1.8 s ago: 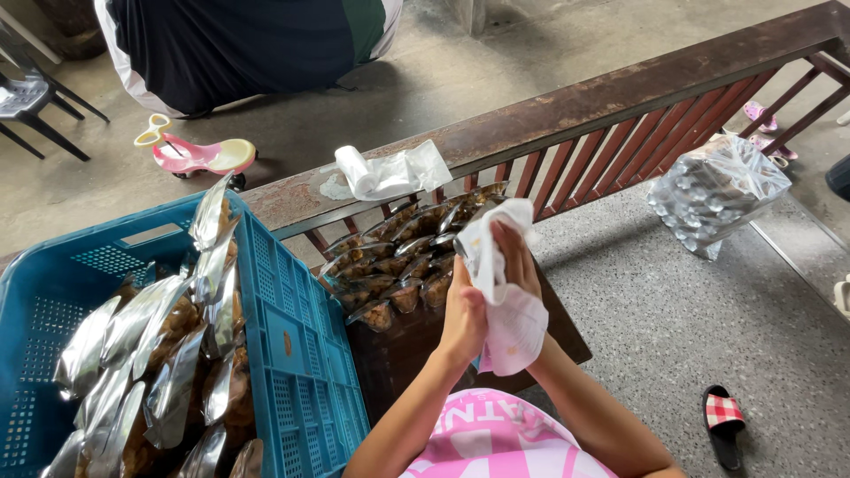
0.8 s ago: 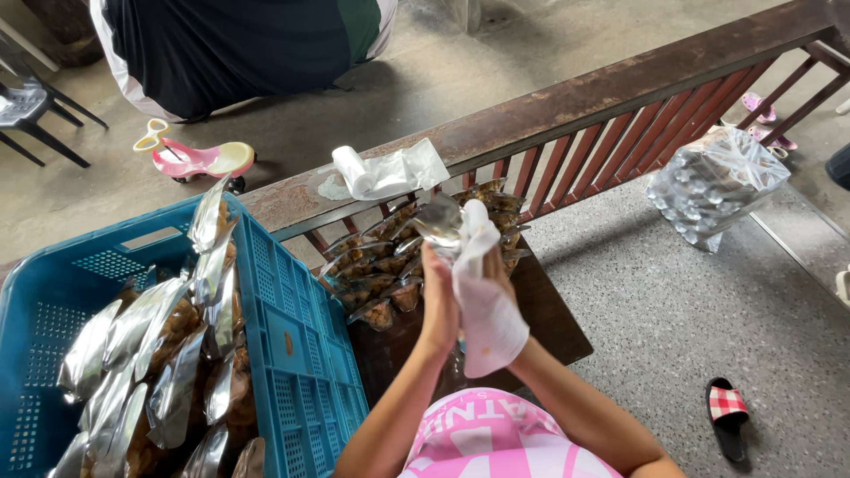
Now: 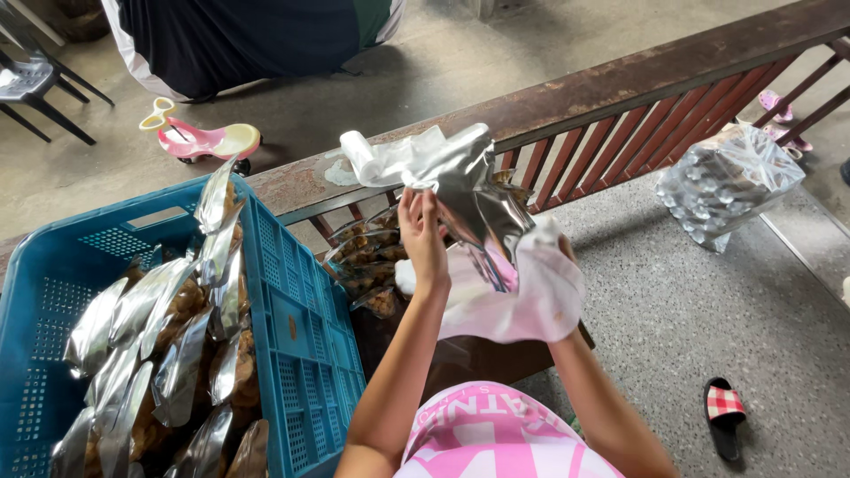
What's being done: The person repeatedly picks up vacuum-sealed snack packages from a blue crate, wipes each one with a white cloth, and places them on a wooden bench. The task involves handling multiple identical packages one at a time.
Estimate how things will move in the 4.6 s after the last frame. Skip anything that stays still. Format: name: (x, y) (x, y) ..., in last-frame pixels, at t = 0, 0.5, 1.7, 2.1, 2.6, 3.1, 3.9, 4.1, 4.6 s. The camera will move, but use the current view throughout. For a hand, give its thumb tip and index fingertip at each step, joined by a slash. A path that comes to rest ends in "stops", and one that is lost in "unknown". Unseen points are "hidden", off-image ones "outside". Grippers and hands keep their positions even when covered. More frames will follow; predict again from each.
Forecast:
white cloth: (525, 295) (487, 278) (470, 339) (465, 328) (465, 320) (474, 301) (376, 250) (376, 251) (464, 254)
silver and clear snack pouch: (471, 206) (451, 275) (391, 298) (379, 282) (388, 305) stops
silver and clear snack pouch: (218, 197) (218, 197) (218, 197) (218, 197) (218, 197) (218, 197) (170, 186) (170, 161) (405, 293)
left hand: (428, 198)/(411, 191) (456, 264)/(459, 244) (410, 317)/(398, 302) (399, 308)/(391, 293) (445, 313)/(446, 305) (432, 245)/(432, 238) (187, 194)/(182, 198) (186, 163)/(164, 155) (356, 205)/(359, 211)
right hand: (500, 269)/(514, 234) (471, 269)/(474, 227) (419, 318)/(415, 302) (399, 312)/(402, 282) (449, 323)/(443, 302) (475, 324)/(466, 294) (350, 243)/(346, 216) (347, 234)/(342, 208) (438, 243)/(435, 225)

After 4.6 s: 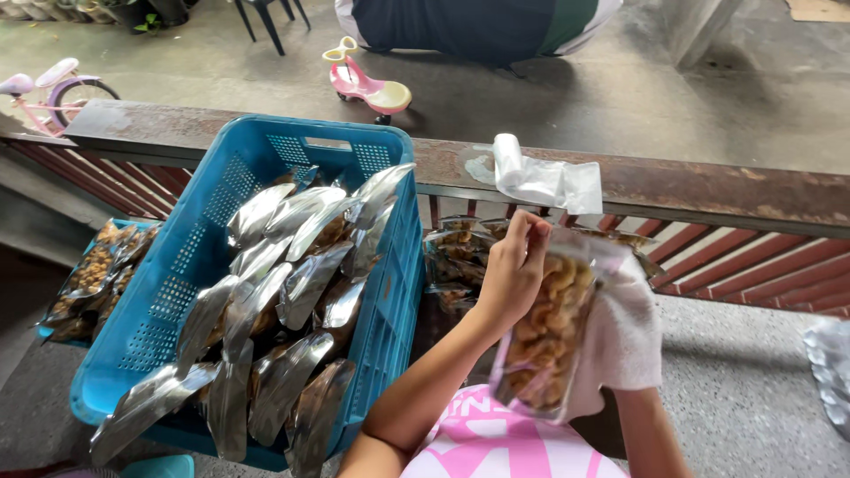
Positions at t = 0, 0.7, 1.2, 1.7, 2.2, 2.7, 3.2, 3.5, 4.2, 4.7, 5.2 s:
white cloth: (619, 319) (706, 371) (666, 350) (749, 395) (709, 356) (752, 404) (668, 417) (653, 369) (641, 321) (652, 396) (634, 346)
silver and clear snack pouch: (545, 325) (580, 404) (589, 424) (596, 428) (616, 434) (598, 418) (628, 346) (623, 307) (586, 280) (597, 307) (579, 299)
left hand: (550, 228)/(545, 232) (629, 337)/(631, 313) (616, 339)/(625, 335) (615, 337)/(622, 333) (633, 347)/(641, 340) (605, 315)/(597, 321) (628, 311)/(609, 276) (607, 319)/(622, 289) (593, 306)/(591, 277) (562, 261)/(558, 251) (545, 276)/(601, 287)
right hand: (598, 295)/(600, 276) (654, 356)/(655, 327) (629, 357)/(621, 323) (670, 418)/(677, 383) (649, 375)/(647, 348) (703, 390)/(708, 374) (626, 358)/(634, 341) (594, 347)/(616, 324) (581, 341)/(602, 302) (596, 360)/(620, 301) (594, 354)/(605, 310)

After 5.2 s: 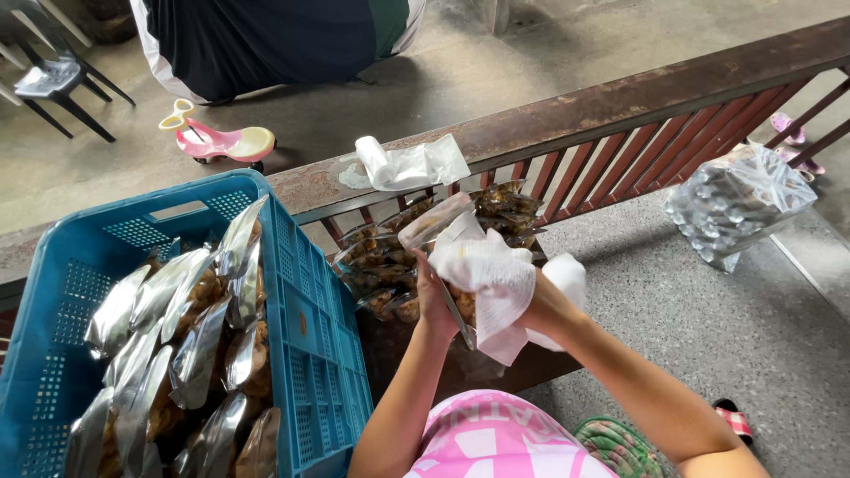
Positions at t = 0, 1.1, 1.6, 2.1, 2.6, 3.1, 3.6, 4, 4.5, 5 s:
white cloth: (494, 279) (454, 253) (507, 283) (519, 282) (477, 303) (469, 296) (423, 274) (409, 293) (446, 349) (486, 362)
silver and clear snack pouch: (448, 259) (453, 267) (462, 281) (487, 299) (450, 304) (433, 304) stops
silver and clear snack pouch: (240, 236) (240, 236) (240, 236) (240, 236) (240, 236) (240, 236) (240, 236) (240, 236) (203, 235) (219, 234)
left hand: (413, 253)/(465, 240) (432, 262)/(452, 245) (431, 246)/(452, 238) (456, 263)/(466, 257) (438, 296)/(436, 290) (428, 293)/(425, 286) (394, 264)/(393, 247) (277, 248)/(265, 246) (211, 254)/(188, 254) (195, 229)/(206, 242)
right hand: (467, 301)/(461, 260) (437, 278)/(469, 225) (505, 278)/(512, 246) (526, 272)/(512, 261) (466, 277)/(460, 267) (466, 281)/(468, 259) (465, 260)/(450, 234) (373, 270)/(363, 261) (364, 291)/(374, 305) (454, 389)/(422, 352)

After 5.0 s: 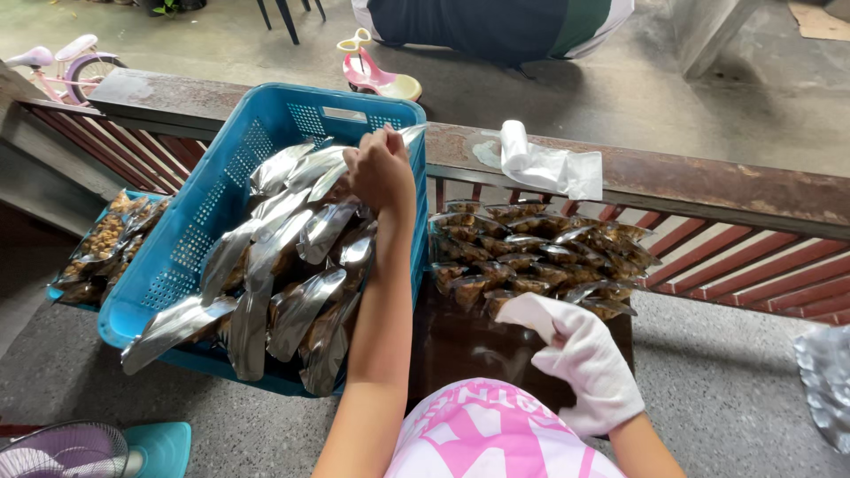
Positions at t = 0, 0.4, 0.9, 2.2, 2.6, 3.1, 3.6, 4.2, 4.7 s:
white cloth: (584, 356) (656, 388) (682, 355) (754, 400) (745, 378) (783, 401) (789, 412) (728, 372) (775, 425)
silver and clear snack pouch: (396, 143) (394, 143) (491, 89) (619, 383) (613, 391) (618, 384) (615, 384) (616, 395) (616, 399)
left hand: (389, 129)/(390, 144) (402, 146)/(394, 154) (495, 113)/(483, 101) (680, 330)/(671, 314) (669, 323)/(686, 325) (667, 313)/(669, 319) (663, 310)/(672, 319) (651, 324)/(650, 328) (638, 322)/(650, 322)
right hand: (542, 362)/(527, 317) (615, 377)/(614, 353) (630, 369)/(608, 314) (724, 391)/(742, 344) (720, 365)/(727, 317) (745, 390)/(760, 340) (757, 396)/(784, 349) (680, 349)/(685, 298) (733, 391)/(759, 339)

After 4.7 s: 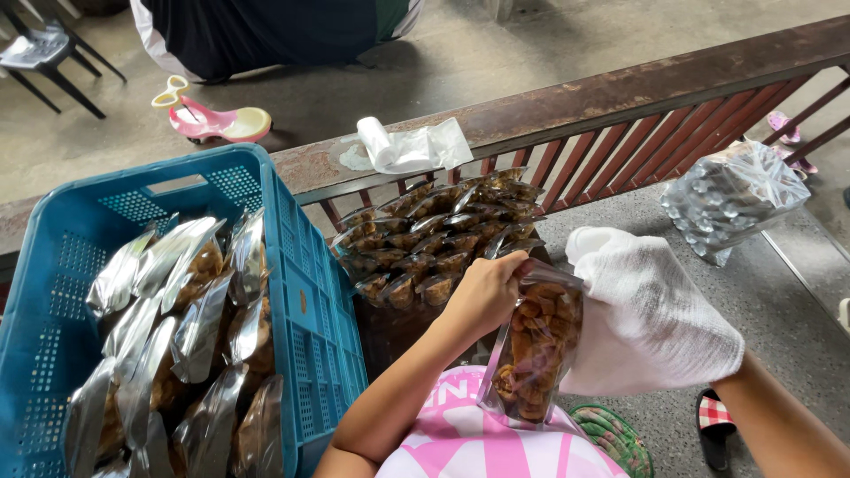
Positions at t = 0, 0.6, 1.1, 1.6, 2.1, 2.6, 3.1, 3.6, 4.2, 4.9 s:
white cloth: (643, 312) (632, 309) (571, 338) (522, 256) (527, 218) (504, 204) (479, 202) (489, 274) (473, 248) (484, 249)
silver and clear snack pouch: (534, 345) (527, 333) (526, 261) (476, 253) (481, 259) (463, 228) (482, 250) (456, 210) (449, 224) (452, 217)
left hand: (518, 272)/(527, 266) (492, 259)/(510, 258) (505, 230)/(467, 201) (464, 237)/(498, 229) (457, 231)/(472, 223) (452, 235)/(465, 211) (495, 237)/(477, 205) (455, 201)/(433, 192) (426, 192)/(450, 179) (432, 212)/(453, 204)
right hand: (606, 298)/(603, 246) (595, 294)/(606, 244) (523, 312)/(545, 275) (482, 246)/(482, 235) (488, 211)/(488, 197) (486, 207)/(488, 190) (492, 217)/(487, 180) (482, 258)/(472, 250) (456, 290)/(447, 262) (464, 255)/(485, 227)

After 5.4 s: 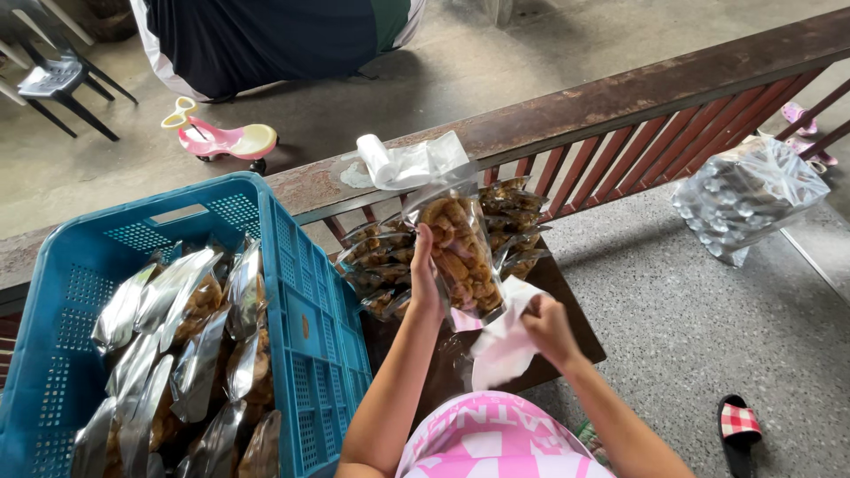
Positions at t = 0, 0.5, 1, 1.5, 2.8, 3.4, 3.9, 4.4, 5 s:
white cloth: (507, 335) (558, 310) (525, 310) (516, 291) (277, 317) (157, 243) (101, 260) (125, 202) (493, 258)
silver and clear snack pouch: (458, 250) (512, 294) (481, 298) (456, 291) (456, 291) (456, 291) (456, 291) (456, 291) hidden
silver and clear snack pouch: (169, 288) (169, 288) (169, 288) (169, 288) (169, 288) (125, 286) (85, 292) (60, 235) (448, 311)
left hand: (424, 234)/(446, 223) (497, 255)/(492, 226) (451, 302)/(453, 292) (463, 295)/(466, 286) (115, 252)/(124, 253) (43, 350)/(22, 344) (50, 337)/(35, 329) outside (385, 236)/(391, 223)
right hand: (526, 307)/(514, 290) (540, 259)/(535, 261) (503, 279)/(487, 266) (499, 269)/(512, 260) (204, 282)/(202, 263) (108, 259)/(93, 250) (52, 291)/(53, 298) (82, 195)/(75, 180) (474, 257)/(458, 233)

